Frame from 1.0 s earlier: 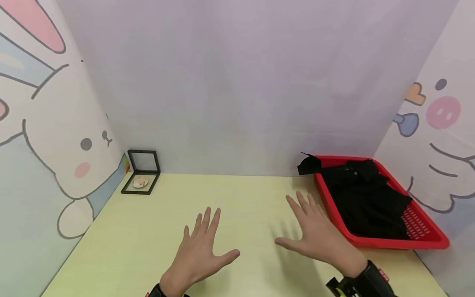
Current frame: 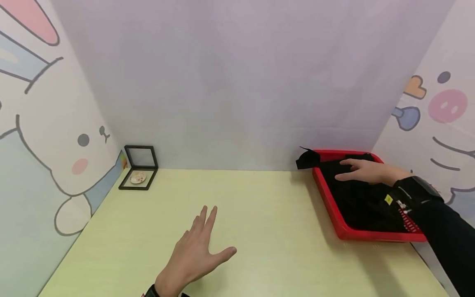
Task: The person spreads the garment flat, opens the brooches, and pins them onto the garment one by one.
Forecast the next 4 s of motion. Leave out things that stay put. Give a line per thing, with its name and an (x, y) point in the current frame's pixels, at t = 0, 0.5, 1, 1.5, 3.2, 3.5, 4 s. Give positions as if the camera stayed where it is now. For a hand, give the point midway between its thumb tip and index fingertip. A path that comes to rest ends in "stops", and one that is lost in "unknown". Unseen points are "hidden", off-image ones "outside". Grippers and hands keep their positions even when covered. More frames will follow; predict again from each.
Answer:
black button-up shirt: (364, 198) (363, 200) (357, 197) (356, 191) hidden (355, 182) (357, 162)
right hand: (340, 170) (344, 177) (344, 190) (343, 195) unknown

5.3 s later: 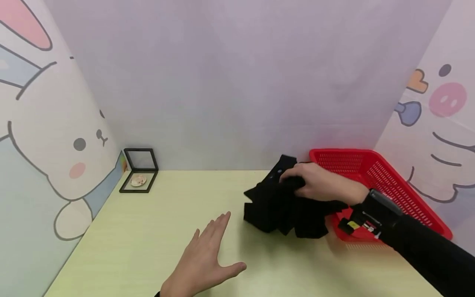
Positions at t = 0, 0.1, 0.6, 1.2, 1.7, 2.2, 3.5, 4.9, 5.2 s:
black button-up shirt: hidden (283, 210) (270, 234) (260, 238) (254, 241) (250, 244) (242, 238) (240, 239) (242, 244)

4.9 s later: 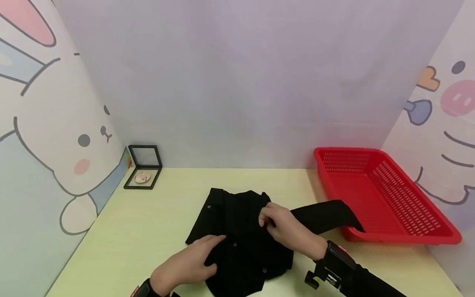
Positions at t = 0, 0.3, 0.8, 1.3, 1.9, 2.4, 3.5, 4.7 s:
black button-up shirt: (243, 238) (246, 243) (244, 240) (243, 239) (241, 238) (241, 219) (238, 223) (244, 228)
left hand: (225, 251) (240, 249) (221, 252) (200, 230) (234, 263) (204, 225) (210, 257) (194, 213)
right hand: (269, 224) (251, 231) (262, 244) (282, 237) (282, 241) (288, 206) (287, 254) (300, 211)

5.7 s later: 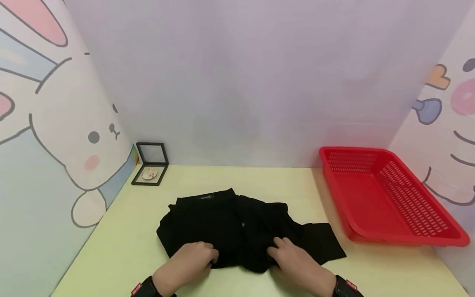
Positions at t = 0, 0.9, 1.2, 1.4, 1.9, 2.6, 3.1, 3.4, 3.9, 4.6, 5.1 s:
black button-up shirt: (237, 229) (239, 227) (239, 233) (239, 233) (245, 237) (239, 237) (242, 236) (238, 243) (239, 244) (234, 243) (243, 231)
left hand: (214, 262) (178, 217) (219, 264) (220, 266) (187, 224) (200, 242) (201, 216) (210, 249) (213, 254) (190, 239) (203, 204)
right hand: (274, 263) (310, 218) (294, 252) (297, 258) (312, 254) (298, 265) (305, 220) (291, 253) (289, 238) (272, 220) (281, 189)

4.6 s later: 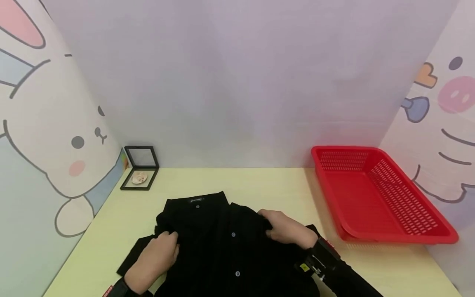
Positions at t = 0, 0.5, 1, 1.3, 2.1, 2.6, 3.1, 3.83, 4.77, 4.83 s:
black button-up shirt: (226, 247) (234, 235) (232, 247) (233, 249) (237, 244) (236, 240) stops
left hand: (181, 245) (193, 209) (202, 258) (210, 236) (191, 241) (176, 234) (189, 260) (169, 231) (217, 296) (215, 288)
right hand: (264, 222) (273, 192) (267, 246) (257, 210) (262, 197) (279, 190) (295, 230) (318, 247) (290, 296) (291, 291)

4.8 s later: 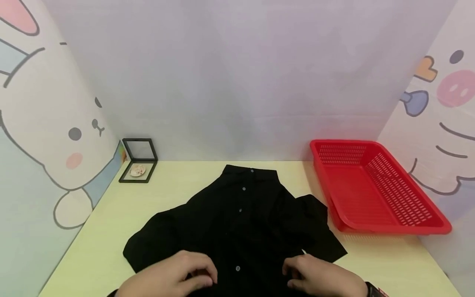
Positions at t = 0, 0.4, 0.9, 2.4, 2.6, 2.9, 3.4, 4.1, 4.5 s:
black button-up shirt: (237, 231) (236, 231) (228, 231) (229, 223) (229, 215) (228, 221) (234, 223) stops
left hand: (216, 279) (174, 246) (157, 231) (219, 159) (213, 142) (218, 166) (232, 237) (169, 206) (139, 212)
right hand: (289, 281) (309, 249) (329, 248) (267, 159) (266, 143) (261, 159) (255, 230) (286, 240) (291, 247)

